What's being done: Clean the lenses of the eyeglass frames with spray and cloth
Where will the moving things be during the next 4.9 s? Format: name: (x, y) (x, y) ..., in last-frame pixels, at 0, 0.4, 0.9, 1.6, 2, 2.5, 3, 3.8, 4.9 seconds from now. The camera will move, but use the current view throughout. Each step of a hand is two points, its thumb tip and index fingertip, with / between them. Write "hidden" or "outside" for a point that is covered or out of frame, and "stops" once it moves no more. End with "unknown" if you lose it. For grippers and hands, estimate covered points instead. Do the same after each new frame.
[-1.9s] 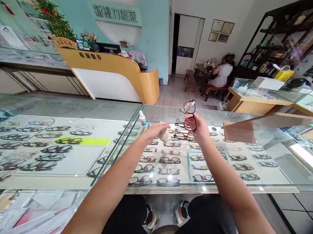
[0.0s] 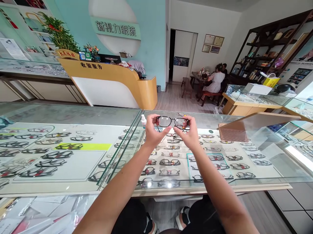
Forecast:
black round eyeglasses: (173, 122) (180, 95) (181, 91) (181, 88) (181, 87) (182, 87) (181, 88) (181, 88) (179, 87)
left hand: (171, 126)/(159, 117) (176, 104)/(158, 88) (179, 98)/(162, 82) (173, 95)/(162, 81) (173, 95)/(159, 79) (176, 96)/(159, 83) (176, 97)/(159, 83) (177, 96)/(159, 82) (175, 94)/(158, 81)
right hand: (175, 127)/(183, 118) (183, 103)/(195, 93) (187, 100)/(199, 90) (189, 99)/(199, 85) (190, 97)/(200, 81) (191, 98)/(203, 81) (191, 98)/(203, 88) (191, 97)/(202, 88) (188, 97)/(202, 83)

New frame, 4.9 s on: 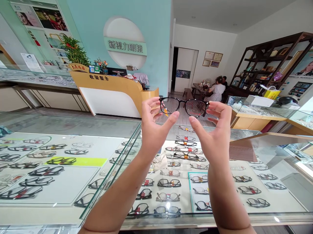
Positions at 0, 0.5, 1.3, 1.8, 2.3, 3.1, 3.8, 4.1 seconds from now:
black round eyeglasses: (183, 107) (180, 106) (181, 107) (184, 108) (187, 110) (186, 110) (185, 121) (184, 122)
left hand: (178, 114)/(161, 100) (178, 114)/(156, 99) (178, 114)/(157, 99) (180, 116)/(161, 99) (182, 117)/(164, 101) (179, 116)/(163, 99) (181, 127)/(176, 103) (180, 128)/(177, 104)
right hand: (193, 119)/(208, 103) (191, 118)/(203, 105) (210, 108)/(205, 109) (212, 108)/(207, 111) (215, 108)/(211, 108) (211, 111)/(208, 110) (192, 119)/(189, 124) (189, 122)/(187, 125)

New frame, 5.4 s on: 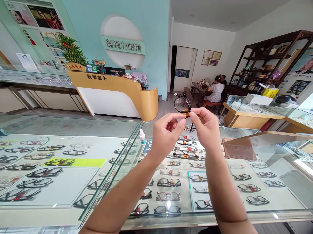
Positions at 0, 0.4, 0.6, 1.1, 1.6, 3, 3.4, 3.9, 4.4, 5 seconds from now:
black round eyeglasses: (185, 111) (179, 110) (178, 111) (189, 120) (191, 128) (187, 133) stops
brown thin-rimmed eyeglasses: (187, 129) (187, 129) (187, 129) (187, 129) (187, 129) (190, 128) (192, 124) (177, 142) (178, 146) (180, 145)
left hand: (185, 120)/(186, 119) (180, 114)/(180, 114) (178, 114)/(178, 115) (185, 124)/(185, 125) (188, 128)/(186, 129) (187, 128)/(186, 128) (188, 126)/(185, 127) (177, 141)/(175, 142) (181, 146)/(178, 147) (180, 144)/(178, 145)
right hand: (190, 114)/(188, 115) (185, 118)/(181, 118) (195, 112)/(198, 122) (206, 127)/(211, 136) (213, 127)/(212, 137) (214, 127)/(212, 137) (216, 128)/(214, 137) (179, 142)/(182, 140) (180, 145)/(183, 144) (183, 143)/(185, 145)

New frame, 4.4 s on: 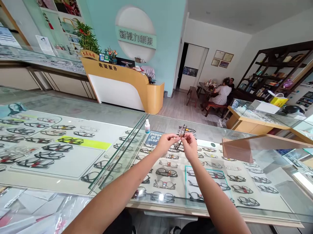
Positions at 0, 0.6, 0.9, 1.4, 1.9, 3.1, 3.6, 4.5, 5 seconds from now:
brown thin-rimmed eyeglasses: (180, 137) (183, 136) (179, 132) (173, 129) (181, 129) (189, 132) stops
small white spray bottle: (147, 127) (147, 127) (147, 127) (147, 127) (147, 127) (147, 127) (149, 125) (161, 130) (170, 133)
left hand: (183, 138)/(179, 140) (182, 137)/(180, 138) (176, 130)/(174, 131) (172, 125)/(169, 127) (178, 132)/(177, 133) (170, 129)/(169, 121) (157, 127)/(149, 117) (162, 119)/(164, 131) (176, 129)/(174, 126)
right hand: (182, 138)/(184, 137) (185, 136)/(186, 138) (189, 136)/(192, 138) (187, 134)/(189, 139) (178, 142)/(177, 131) (182, 137)/(182, 135) stops

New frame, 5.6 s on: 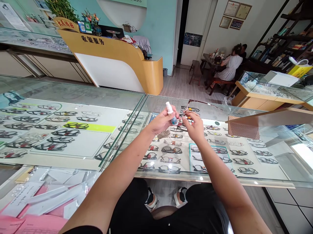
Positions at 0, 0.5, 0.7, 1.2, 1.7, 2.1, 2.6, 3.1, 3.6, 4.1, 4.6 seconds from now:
brown thin-rimmed eyeglasses: (189, 111) (187, 113) (185, 116) (180, 120) (188, 113) (189, 114) (190, 114) (190, 113) (190, 113) (190, 114) (187, 114)
small white spray bottle: (171, 113) (164, 116) (167, 115) (170, 116) (177, 121) (156, 107) (149, 108) stops
beige cleaning cloth: (164, 133) (164, 133) (164, 133) (164, 133) (164, 133) (164, 133) (164, 133) (164, 133) (166, 134) (165, 124) (170, 112)
left hand: (177, 113)/(175, 112) (155, 97)/(166, 120) (165, 102)/(172, 118) (174, 108)/(173, 119) (181, 117)/(175, 128) (161, 111)/(160, 108) (154, 113)/(152, 107) (168, 116)/(170, 117) (167, 140)/(166, 134) (165, 116)/(163, 118) (168, 106)/(168, 107)
right hand: (183, 118)/(182, 116) (184, 116)/(181, 117) (182, 118)/(178, 120) (178, 121)/(174, 125) (188, 114)/(181, 115) (189, 113)/(183, 114) (189, 113)/(183, 114) (189, 113)/(183, 114) (190, 112)/(184, 114) (189, 113)/(184, 115) (187, 115)/(183, 119)

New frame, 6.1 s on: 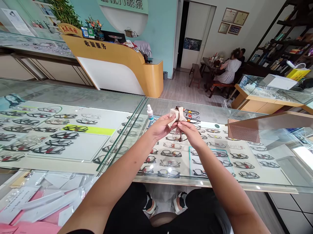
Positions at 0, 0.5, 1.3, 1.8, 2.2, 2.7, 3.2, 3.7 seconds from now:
left hand: (178, 115)/(177, 118) (177, 114)/(178, 120) (174, 110)/(178, 122) (178, 115)/(176, 120) (176, 112)/(178, 120) (179, 116)/(178, 119) (180, 117)/(182, 115) (177, 114)/(180, 119)

